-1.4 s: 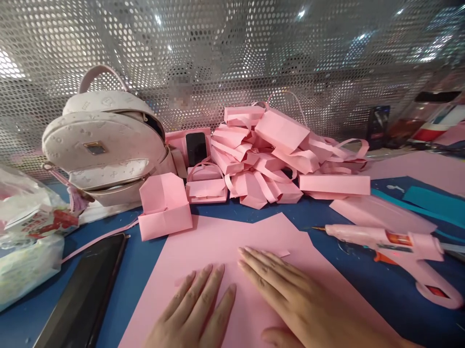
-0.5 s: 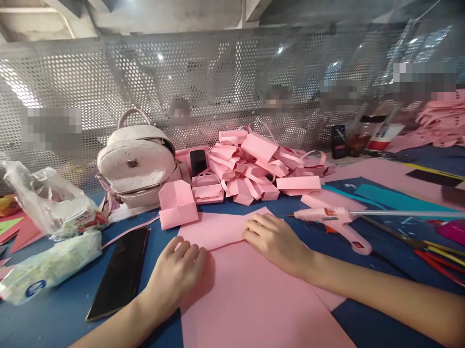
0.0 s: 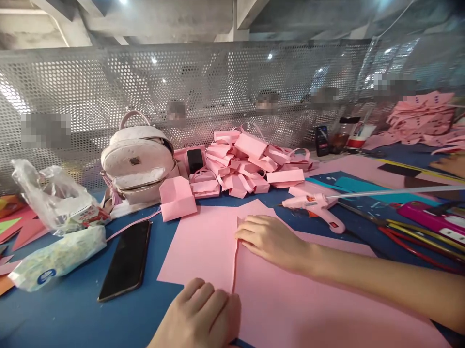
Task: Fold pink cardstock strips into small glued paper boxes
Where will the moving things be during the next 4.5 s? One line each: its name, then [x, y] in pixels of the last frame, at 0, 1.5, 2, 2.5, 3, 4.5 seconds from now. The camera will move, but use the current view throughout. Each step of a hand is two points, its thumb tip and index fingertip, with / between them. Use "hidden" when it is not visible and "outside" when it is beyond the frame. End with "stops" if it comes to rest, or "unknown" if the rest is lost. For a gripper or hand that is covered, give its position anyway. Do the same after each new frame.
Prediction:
large pink cardstock sheet: [320, 295] [297, 274] [303, 284] [328, 301] [314, 309] [243, 293]
right hand: [243, 238]/[240, 242] [251, 251]/[234, 244] [252, 232]/[238, 226] [247, 230]/[239, 224] [230, 229]/[232, 233] [260, 235]/[259, 240]

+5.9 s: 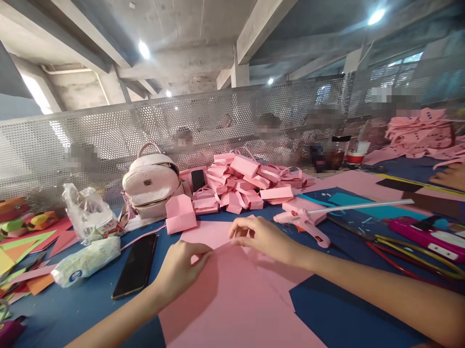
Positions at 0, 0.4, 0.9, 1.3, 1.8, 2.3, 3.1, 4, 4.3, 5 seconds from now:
large pink cardstock sheet: [232, 300] [236, 302] [239, 296] [234, 298] [235, 294] [241, 298] [232, 321] [214, 262] [238, 314] [279, 315]
left hand: [209, 252]/[216, 263] [222, 238]/[229, 241] [200, 255]/[203, 265] [174, 275]/[174, 288] [202, 248]/[206, 248] [221, 253]/[218, 271] [203, 258]/[206, 270] [217, 207]/[220, 206] [235, 256]/[246, 238] [224, 263]/[215, 256]
right hand: [232, 238]/[235, 239] [228, 237]/[232, 240] [239, 232]/[246, 237] [249, 237]/[256, 243] [251, 234]/[257, 239] [230, 249]/[232, 256] [236, 248]/[235, 257] [245, 293]/[224, 270] [247, 238]/[230, 197] [228, 258]/[233, 258]

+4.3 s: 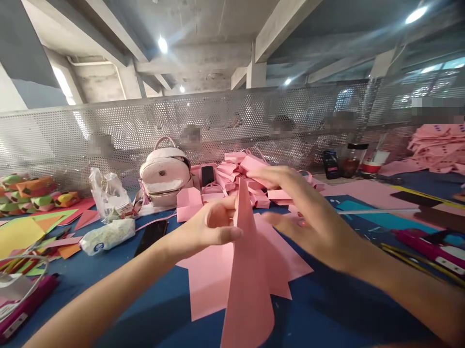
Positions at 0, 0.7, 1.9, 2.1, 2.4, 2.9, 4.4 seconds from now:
large pink cardstock sheet: [248, 276] [278, 298] [262, 278] [262, 280] [264, 279] [265, 280] [252, 270]
left hand: [249, 233]/[257, 223] [231, 249]/[222, 244] [220, 254]/[218, 265] [221, 252]/[218, 262] [222, 251]/[214, 262] [222, 251]/[215, 261] [214, 237]/[207, 246]
right hand: [260, 221]/[247, 188] [234, 247]/[238, 247] [223, 258]/[226, 262] [221, 255]/[226, 260] [220, 250]/[224, 256] [220, 247]/[224, 255] [228, 236]/[235, 238]

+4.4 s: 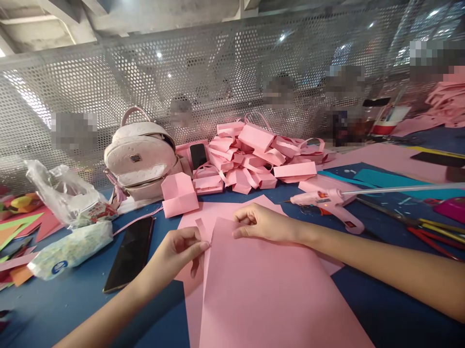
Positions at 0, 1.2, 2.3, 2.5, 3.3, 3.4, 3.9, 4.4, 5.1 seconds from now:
large pink cardstock sheet: [272, 290] [150, 334] [194, 306] [194, 308] [209, 288] [217, 282] [218, 293] [242, 283] [261, 292]
left hand: [213, 245]/[204, 255] [198, 258]/[191, 232] [230, 264]/[233, 273] [228, 263]/[230, 274] [209, 223]/[205, 237] [209, 223]/[206, 231] [213, 233]/[212, 221] [209, 228]/[207, 218] [213, 246]/[225, 244]
right hand: [232, 239]/[242, 238] [225, 281]/[222, 284] [224, 256]/[236, 263] [224, 256]/[236, 263] [226, 248]/[244, 255] [227, 236]/[244, 246] [225, 246]/[236, 251] [236, 220]/[239, 224] [237, 234]/[237, 240]

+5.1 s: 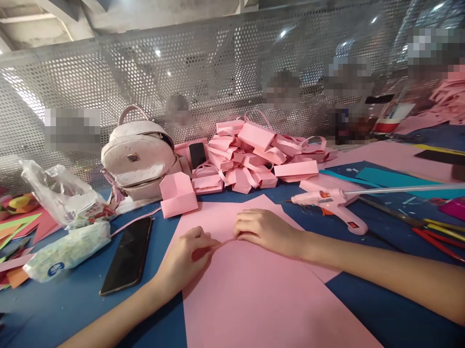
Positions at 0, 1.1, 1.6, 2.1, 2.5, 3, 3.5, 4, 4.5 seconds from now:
large pink cardstock sheet: [262, 295] [259, 294] [265, 310] [271, 323] [273, 322] [274, 313] [273, 325] [284, 323] [264, 268]
left hand: [212, 248]/[224, 245] [182, 275]/[199, 266] [208, 254]/[202, 256] [211, 251]/[209, 270] [208, 253]/[212, 261] [213, 257]/[219, 261] [233, 245]/[234, 256] [174, 248]/[171, 261] [203, 196]/[222, 170]
right hand: [237, 235]/[236, 241] [253, 235]/[260, 244] [237, 246]/[240, 247] [217, 247]/[220, 252] [230, 238]/[233, 242] [252, 235]/[253, 239] [246, 241]/[253, 245] [268, 229]/[276, 236] [275, 230]/[269, 235]

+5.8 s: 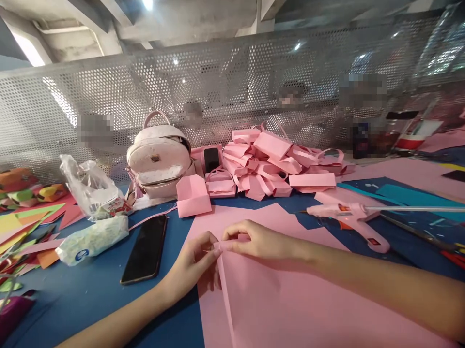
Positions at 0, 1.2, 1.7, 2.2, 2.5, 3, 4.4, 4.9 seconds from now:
large pink cardstock sheet: [312, 300] [310, 313] [313, 316] [312, 314] [311, 313] [311, 310] [309, 304] [285, 295]
narrow pink cardstock strip: hidden hidden [224, 299] [223, 299] [221, 299] [221, 296] [220, 292] [203, 277]
left hand: [224, 244]/[218, 253] [226, 258]/[218, 268] [230, 269]/[220, 272] [229, 272]/[216, 279] [227, 267]/[216, 275] [228, 271]/[217, 281] [228, 285]/[214, 287] [208, 251]/[203, 261]
right hand: [224, 246]/[227, 254] [223, 249]/[231, 260] [222, 249]/[230, 258] [222, 244]/[230, 254] [222, 240]/[228, 250] [223, 235]/[229, 243] [227, 228]/[231, 236] [225, 267]/[214, 233]

